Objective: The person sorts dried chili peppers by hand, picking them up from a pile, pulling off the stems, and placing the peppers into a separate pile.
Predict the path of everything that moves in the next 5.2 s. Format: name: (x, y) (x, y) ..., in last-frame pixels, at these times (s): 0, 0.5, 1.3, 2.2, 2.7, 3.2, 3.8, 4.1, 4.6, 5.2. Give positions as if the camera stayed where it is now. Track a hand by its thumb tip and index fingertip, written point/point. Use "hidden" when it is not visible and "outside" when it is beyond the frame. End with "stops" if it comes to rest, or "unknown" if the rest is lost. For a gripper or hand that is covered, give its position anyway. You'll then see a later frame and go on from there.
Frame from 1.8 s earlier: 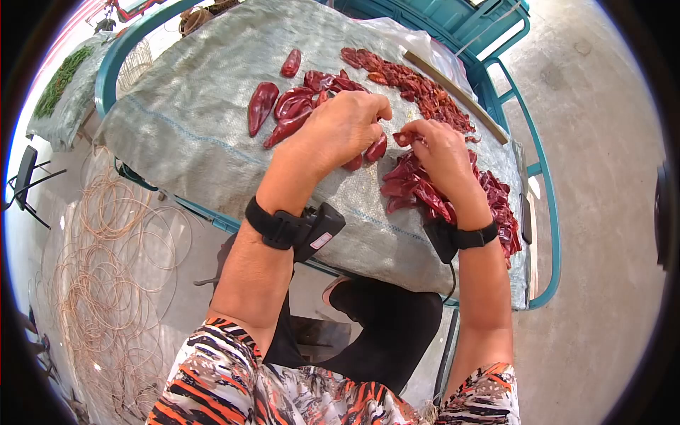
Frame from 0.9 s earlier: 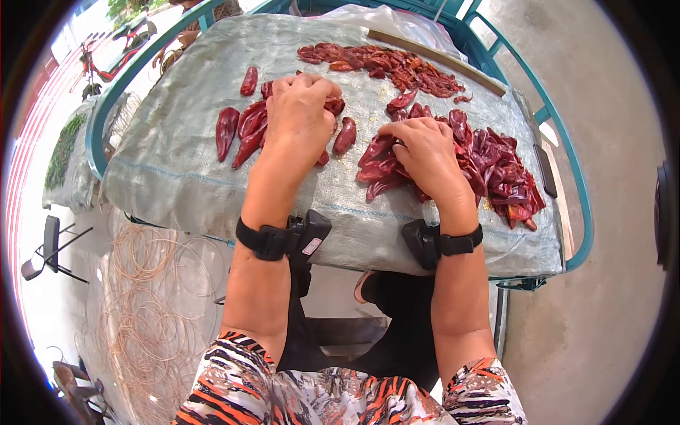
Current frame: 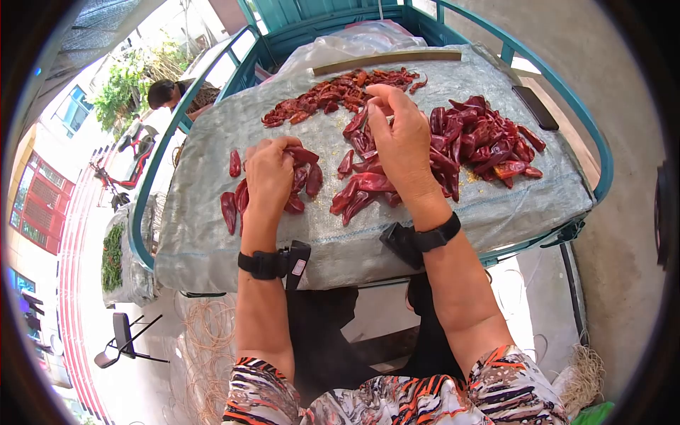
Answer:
left hand: (282, 156)/(291, 141) (346, 133)/(353, 125) (341, 143)/(340, 132) (324, 127)/(324, 118) (318, 148)/(314, 132) (329, 159)/(337, 144) (313, 160)/(316, 148) (340, 148)/(343, 132) (334, 142)/(335, 131) (361, 154)/(359, 146)
right hand: (372, 109)/(371, 91) (409, 106)/(406, 90) (401, 108)/(397, 91) (370, 136)/(368, 118) (374, 122)/(370, 108) (371, 122)/(368, 109) (385, 108)/(381, 101) (389, 108)/(383, 102) (391, 125)/(385, 120) (396, 122)/(391, 118)

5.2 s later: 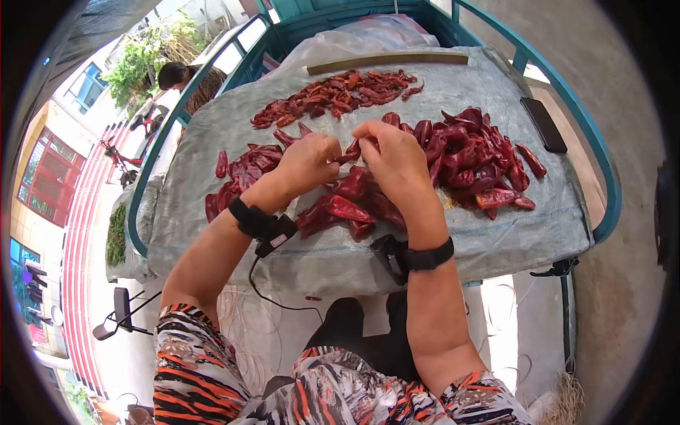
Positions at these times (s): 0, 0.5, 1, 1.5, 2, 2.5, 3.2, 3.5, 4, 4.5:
bright red dried chili: (348, 209) (348, 209) (348, 209) (327, 198) (298, 188) (312, 183) (312, 183) (312, 183) (312, 183) hidden
wide dried red chili: (355, 183) (357, 182) (303, 151) hidden hidden hidden hidden hidden hidden hidden
left hand: (335, 168)/(334, 159) (343, 197)/(352, 172) (289, 162)/(289, 151) (311, 223)/(310, 209) (274, 198)/(275, 181) (316, 224)/(318, 206) (305, 177)/(309, 172) (331, 161)/(339, 152) (311, 147)/(309, 136) (354, 181)/(363, 163)
right hand: (365, 141)/(361, 135) (369, 143)/(367, 141) (356, 153)/(353, 145) (339, 205)/(333, 190) (316, 172)/(312, 156) (339, 206)/(334, 187) (364, 125)/(368, 112) (379, 120)/(379, 106) (389, 119)/(389, 104) (392, 118)/(390, 103)

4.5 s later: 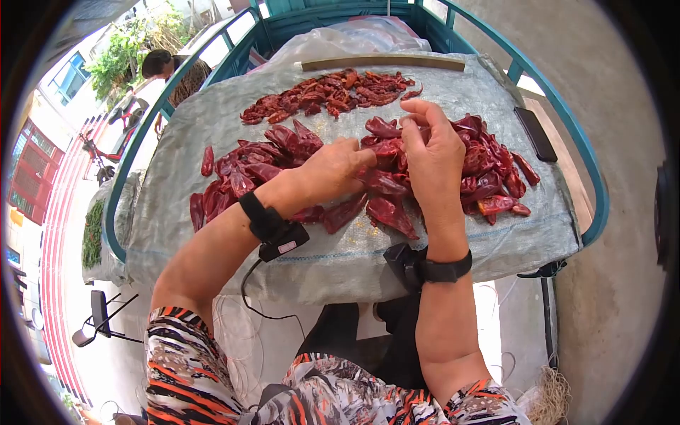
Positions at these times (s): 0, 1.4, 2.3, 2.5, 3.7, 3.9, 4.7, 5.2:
small dried red chili: hidden (384, 129) (384, 129) (382, 127) (361, 114) (347, 107) hidden hidden
left hand: (355, 184)/(365, 166) (354, 160)/(365, 139) (358, 146)/(376, 133) (362, 151)/(373, 141) (341, 117)/(347, 109) (343, 114)/(343, 95) (378, 157)/(376, 147) (321, 122)/(318, 116)
right hand: (407, 122)/(405, 106) (411, 124)/(418, 104) (402, 127)/(416, 105) (404, 126)/(415, 104) (420, 121)/(426, 102) (415, 121)/(422, 102) (391, 132)/(403, 110) (405, 126)/(412, 105)

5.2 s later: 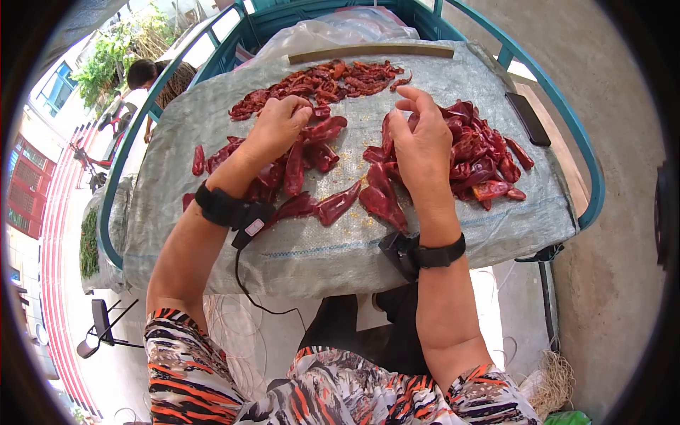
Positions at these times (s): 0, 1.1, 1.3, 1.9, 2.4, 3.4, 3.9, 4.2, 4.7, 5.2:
long dried red chili: hidden hidden hidden hidden hidden (356, 149) (323, 166) (332, 151) (307, 148) (307, 148)
tapered dark red dried chili: hidden hidden hidden hidden hidden hidden hidden hidden (387, 167) (404, 132)
left hand: (310, 113)/(307, 108) (366, 125)/(361, 106) (354, 123)/(363, 103) (370, 160)/(384, 143) (344, 129)/(344, 122) (338, 143)/(357, 124) (299, 155)/(312, 148) (312, 148)/(321, 136) (315, 177)/(299, 174) (354, 214)/(370, 197)
right hand: (395, 113)/(402, 93) (415, 107)/(421, 87) (402, 114)/(409, 95) (412, 110)/(415, 91) (383, 127)/(379, 114) (372, 137)/(376, 120) (355, 138)/(357, 125) (350, 150)/(349, 139) (378, 180)/(377, 156) (390, 142)/(399, 126)

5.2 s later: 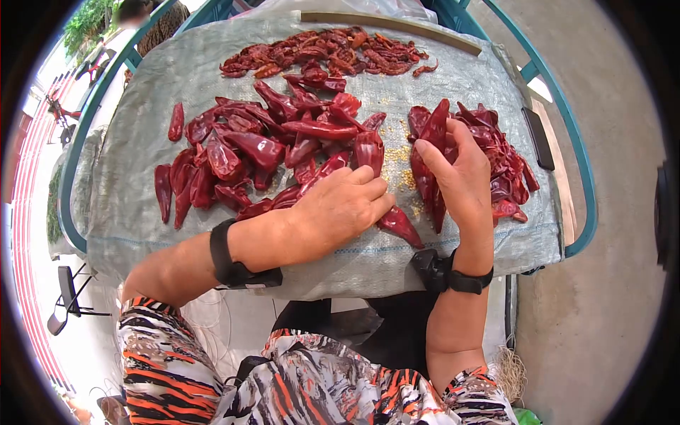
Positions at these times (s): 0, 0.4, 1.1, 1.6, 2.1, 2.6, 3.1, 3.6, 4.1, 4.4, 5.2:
large pointed dried red chili: (398, 224) (376, 185) (387, 206) (362, 151) (367, 165) (349, 148) hidden hidden hidden hidden hidden
tapered dark red dried chili: (433, 133) (427, 130) (402, 153) (363, 104) stops
left hand: (364, 214)/(387, 199) (341, 202)/(350, 175) (358, 215)/(370, 182) (350, 185)/(342, 165) (354, 193)/(339, 172) (339, 184)/(315, 168) (365, 141)/(368, 115) (318, 150)/(310, 144) (342, 118)/(330, 110) (328, 102)/(318, 93) (361, 179)/(367, 155)
right hand: (423, 144)/(433, 127) (421, 133)/(433, 118) (406, 147)/(409, 127) (380, 134)/(381, 117) (426, 157)/(431, 139) (441, 127)/(448, 99) (408, 136)/(403, 109) (418, 125)/(421, 104) (430, 124)/(431, 105) (423, 161)/(418, 134) (435, 144)/(423, 122)

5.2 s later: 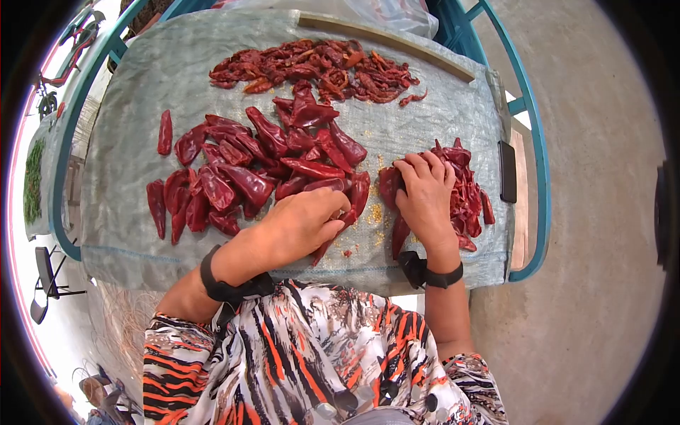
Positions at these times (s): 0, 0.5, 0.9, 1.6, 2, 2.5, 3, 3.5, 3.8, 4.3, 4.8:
smooth dark red dried chili: (389, 186) (385, 189) (390, 178) (370, 176) (353, 145) (357, 136) stops
pointed dried red chili: hidden hidden hidden hidden (401, 169) (394, 158) (384, 143) stops
dark red dried chili: hidden hidden hidden hidden hidden hidden hidden (396, 190) (370, 209) (378, 209) (369, 214)
left hand: (338, 222)/(345, 202) (342, 211)/(352, 190) (349, 217)/(362, 188) (358, 202)/(360, 181) (343, 172)/(340, 147) (359, 191)/(363, 154) (346, 197)/(354, 167) (344, 205)/(355, 181) (358, 201)/(364, 179) (356, 220)/(365, 205) (357, 207)/(357, 191)
right hand: (405, 185)/(399, 164) (391, 177)/(393, 165) (399, 184)/(396, 166) (385, 171)/(381, 162) (421, 174)/(428, 154) (396, 173)/(399, 155) (410, 167)/(417, 145) (424, 161)/(423, 150) (378, 200)/(373, 181) (398, 191)/(406, 170) (376, 212)/(377, 178)

